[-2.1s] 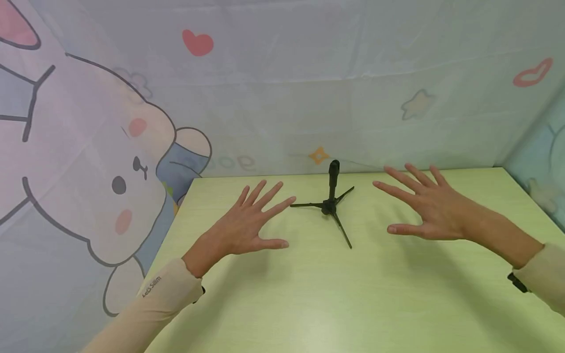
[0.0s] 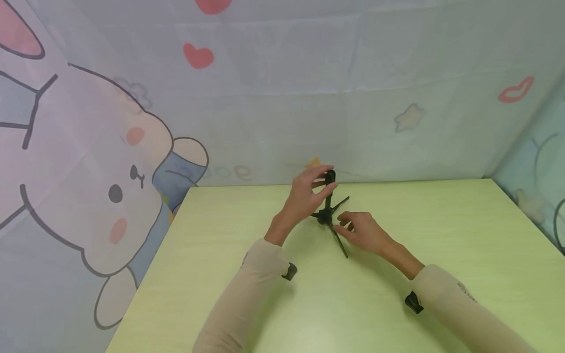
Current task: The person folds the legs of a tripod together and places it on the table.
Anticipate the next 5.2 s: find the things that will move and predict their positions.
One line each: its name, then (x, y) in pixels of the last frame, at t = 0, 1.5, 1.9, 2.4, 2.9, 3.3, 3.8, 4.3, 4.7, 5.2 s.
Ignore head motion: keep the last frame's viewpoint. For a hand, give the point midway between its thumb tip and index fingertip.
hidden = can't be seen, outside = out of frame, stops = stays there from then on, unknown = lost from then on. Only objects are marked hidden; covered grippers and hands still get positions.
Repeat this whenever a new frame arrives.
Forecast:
small black tripod: (326, 213) (328, 213) (330, 209) (331, 206) (331, 206) (332, 204) stops

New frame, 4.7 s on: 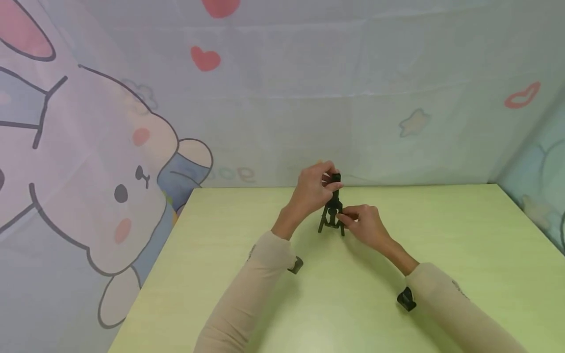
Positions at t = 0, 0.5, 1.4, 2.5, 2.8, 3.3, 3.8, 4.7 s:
left hand: (335, 183) (330, 181) (320, 221) (325, 224) stops

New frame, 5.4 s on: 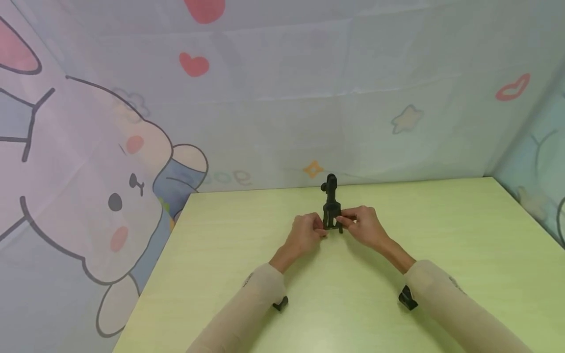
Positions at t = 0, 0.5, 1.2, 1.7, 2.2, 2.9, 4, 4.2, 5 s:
right hand: (332, 217) (330, 216) (331, 216) (330, 216) (331, 221) (336, 231) (332, 230) stops

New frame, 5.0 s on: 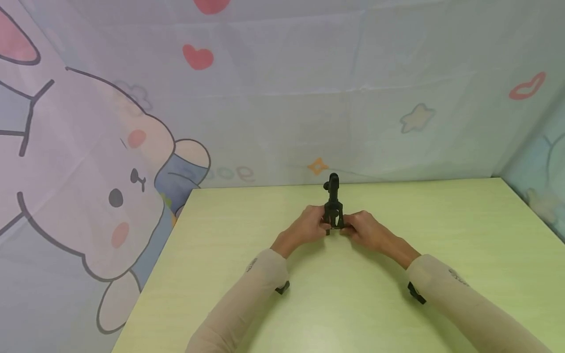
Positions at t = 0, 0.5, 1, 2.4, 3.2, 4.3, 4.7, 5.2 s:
left hand: (324, 221) (328, 221) (327, 224) (322, 227) (328, 232) stops

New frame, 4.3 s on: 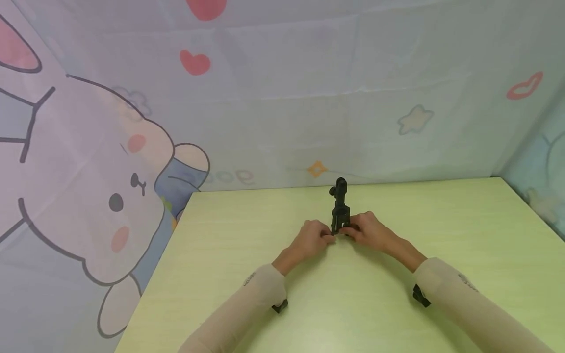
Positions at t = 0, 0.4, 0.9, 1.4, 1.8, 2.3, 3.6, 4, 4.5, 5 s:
right hand: (336, 229) (337, 228) (337, 228) (337, 229) (337, 228) (337, 229) (337, 229) (337, 231) (331, 237) (337, 241)

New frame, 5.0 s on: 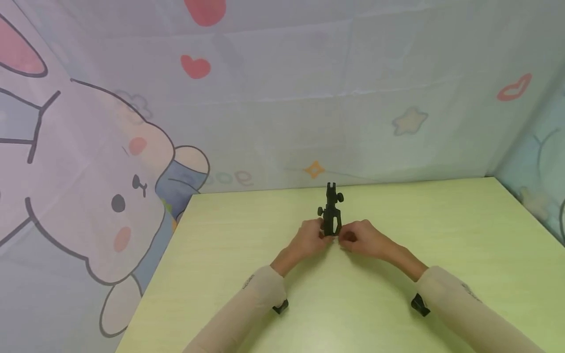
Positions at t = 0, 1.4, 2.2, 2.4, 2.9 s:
left hand: (326, 232) (326, 236) (324, 235) (322, 235) (326, 198)

